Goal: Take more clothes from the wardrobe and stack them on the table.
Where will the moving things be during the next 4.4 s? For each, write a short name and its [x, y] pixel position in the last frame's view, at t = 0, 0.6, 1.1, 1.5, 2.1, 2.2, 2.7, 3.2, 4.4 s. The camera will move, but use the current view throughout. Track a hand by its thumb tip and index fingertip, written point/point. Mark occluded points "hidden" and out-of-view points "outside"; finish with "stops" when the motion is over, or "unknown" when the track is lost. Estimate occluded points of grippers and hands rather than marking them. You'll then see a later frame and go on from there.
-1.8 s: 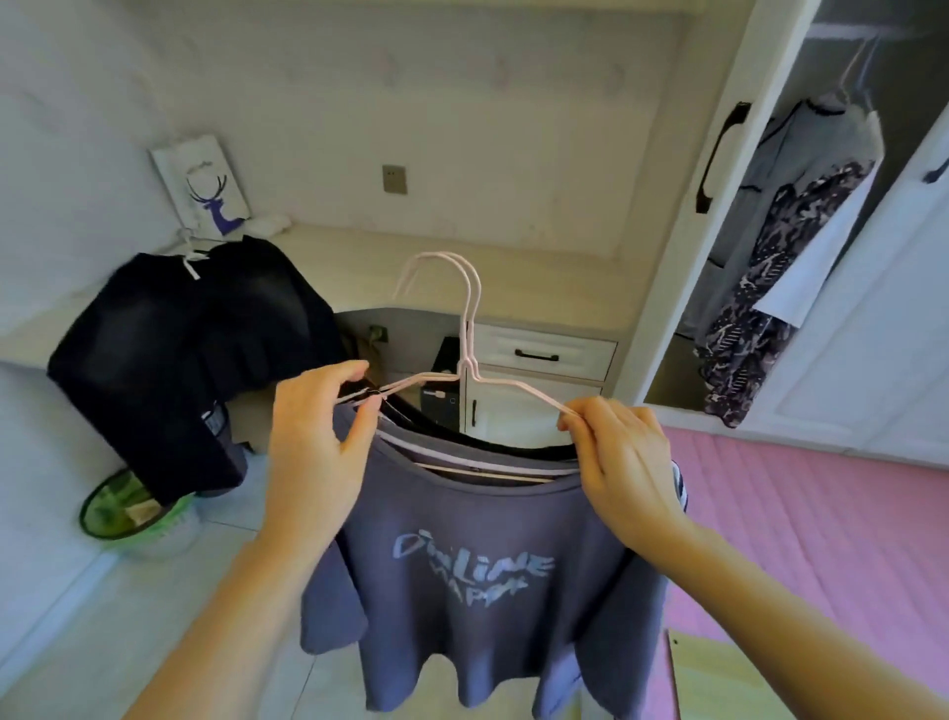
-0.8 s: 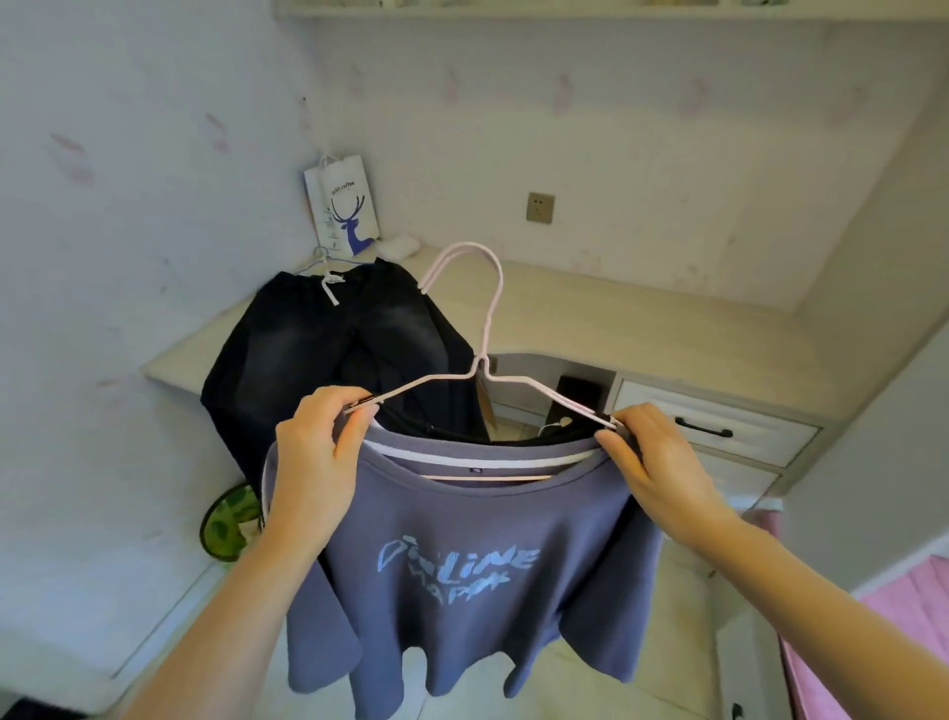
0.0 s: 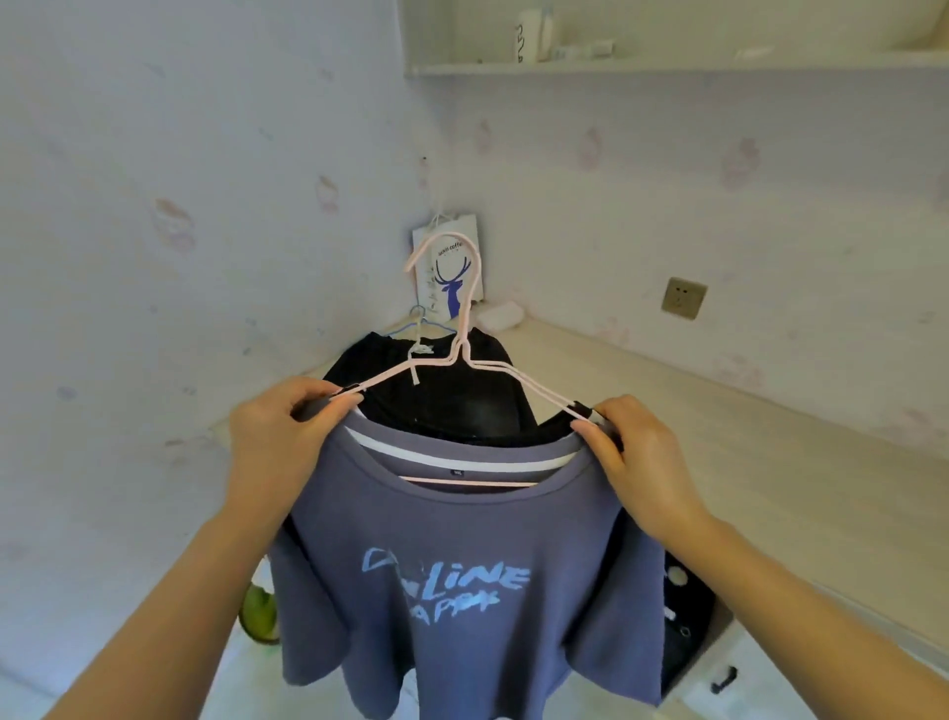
gray printed T-shirt and black top on pink hangers: [457, 597] [410, 378] [410, 343] [422, 365] [422, 396] [422, 388] [425, 403] [424, 412] [421, 425]
left hand: [354, 395]/[348, 392] [337, 264]/[334, 266] [356, 240]/[353, 245] [367, 283]/[355, 305] [340, 332]/[339, 341] [339, 320]/[337, 330] [350, 331]/[344, 343] [353, 340]/[338, 349] [406, 380]/[401, 378]
right hand: [576, 421]/[591, 442] [490, 263]/[505, 286] [475, 238]/[484, 256] [470, 271]/[478, 286] [461, 297]/[469, 309] [459, 290]/[467, 302] [459, 310]/[467, 321] [459, 322]/[468, 332] [458, 373]/[464, 364]

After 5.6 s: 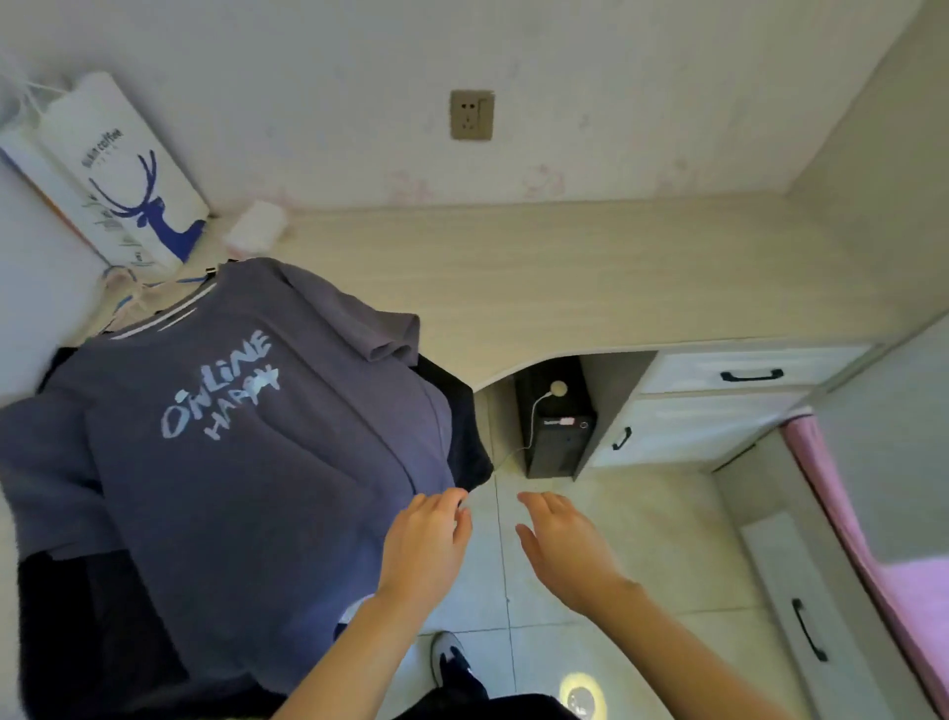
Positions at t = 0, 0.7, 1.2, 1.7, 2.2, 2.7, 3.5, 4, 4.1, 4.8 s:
left hand: [464, 509]/[465, 498] outside outside outside outside outside outside outside outside outside
right hand: [518, 516]/[516, 481] outside outside outside outside outside outside outside outside outside

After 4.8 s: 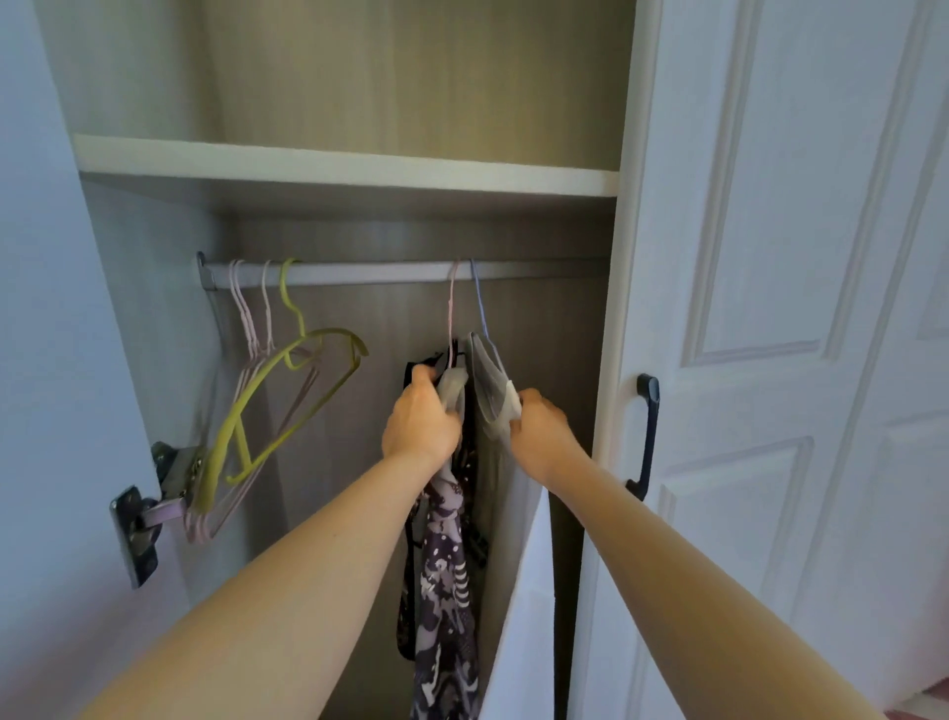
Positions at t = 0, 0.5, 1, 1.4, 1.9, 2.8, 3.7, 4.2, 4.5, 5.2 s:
camouflage jacket and white shirt on hangers: [472, 557] [465, 529] [471, 520] [492, 586] outside hidden hidden hidden hidden hidden
left hand: [447, 405]/[435, 374] [457, 385]/[454, 366] [461, 365]/[449, 345] [478, 423]/[463, 399] [470, 535]/[473, 530] unknown
right hand: [513, 423]/[516, 406] [504, 394]/[491, 375] [496, 362]/[486, 345] [506, 433]/[493, 420] [549, 584]/[520, 560] unknown

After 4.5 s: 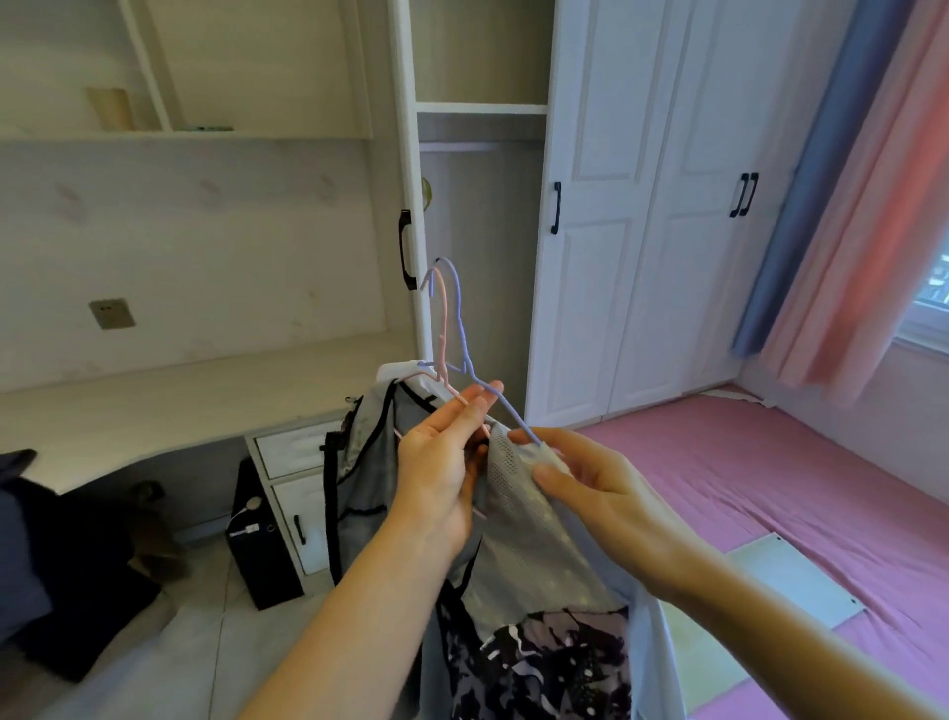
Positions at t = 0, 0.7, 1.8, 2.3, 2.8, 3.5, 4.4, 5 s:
camouflage jacket and white shirt on hangers: [519, 616] [492, 652] [319, 687] [109, 683] outside outside outside outside
left hand: [499, 397]/[503, 389] [437, 472]/[430, 447] [251, 507]/[248, 467] [33, 507]/[7, 502] outside outside outside outside
right hand: [535, 460]/[506, 434] [470, 520]/[480, 510] [300, 487]/[322, 508] [119, 504]/[142, 516] outside outside outside outside

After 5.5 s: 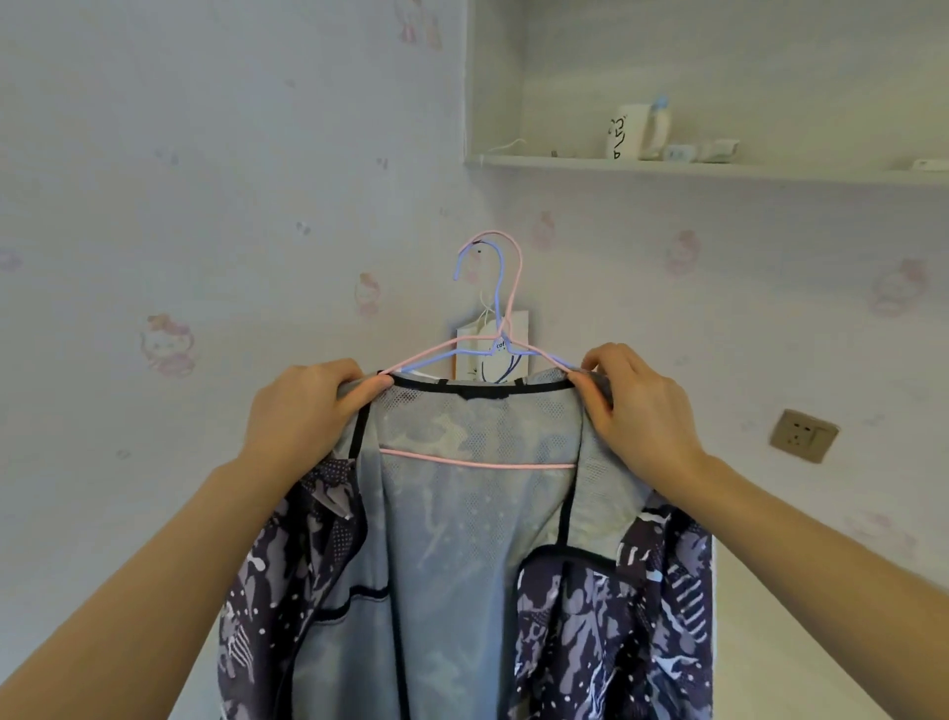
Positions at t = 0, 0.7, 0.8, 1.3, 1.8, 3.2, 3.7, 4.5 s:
camouflage jacket and white shirt on hangers: [474, 579] [465, 540] [463, 548] [466, 608] [465, 602] [464, 612] stops
left hand: [386, 374]/[352, 404] [407, 387]/[391, 405] [408, 399]/[392, 416] [389, 463]/[388, 472] [386, 453]/[383, 459] [444, 476]/[432, 460] [458, 510]/[450, 495] outside/[474, 695]
right hand: [576, 371]/[590, 369] [505, 380]/[518, 386] [500, 392]/[513, 401] [497, 444]/[506, 452] [520, 444]/[519, 450] [513, 451]/[515, 442] [514, 503]/[520, 492] outside/[553, 714]

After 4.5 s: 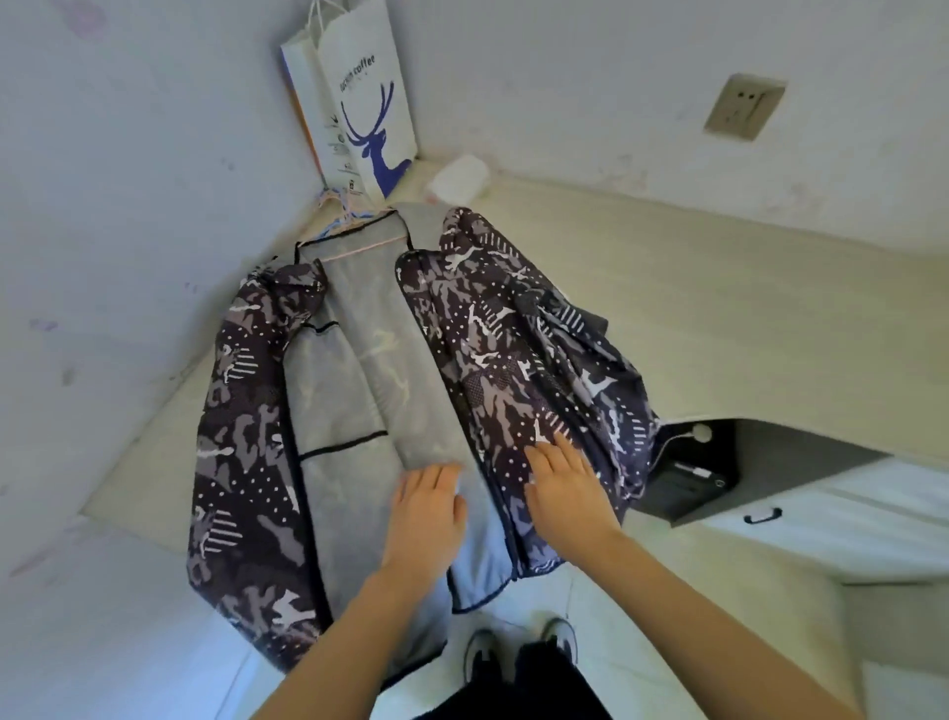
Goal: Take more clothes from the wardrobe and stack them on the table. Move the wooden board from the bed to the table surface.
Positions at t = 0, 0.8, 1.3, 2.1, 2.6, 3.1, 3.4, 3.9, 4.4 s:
left hand: [456, 505]/[459, 475] outside outside outside outside outside outside outside outside
right hand: [536, 499]/[537, 460] outside outside outside outside outside outside outside outside

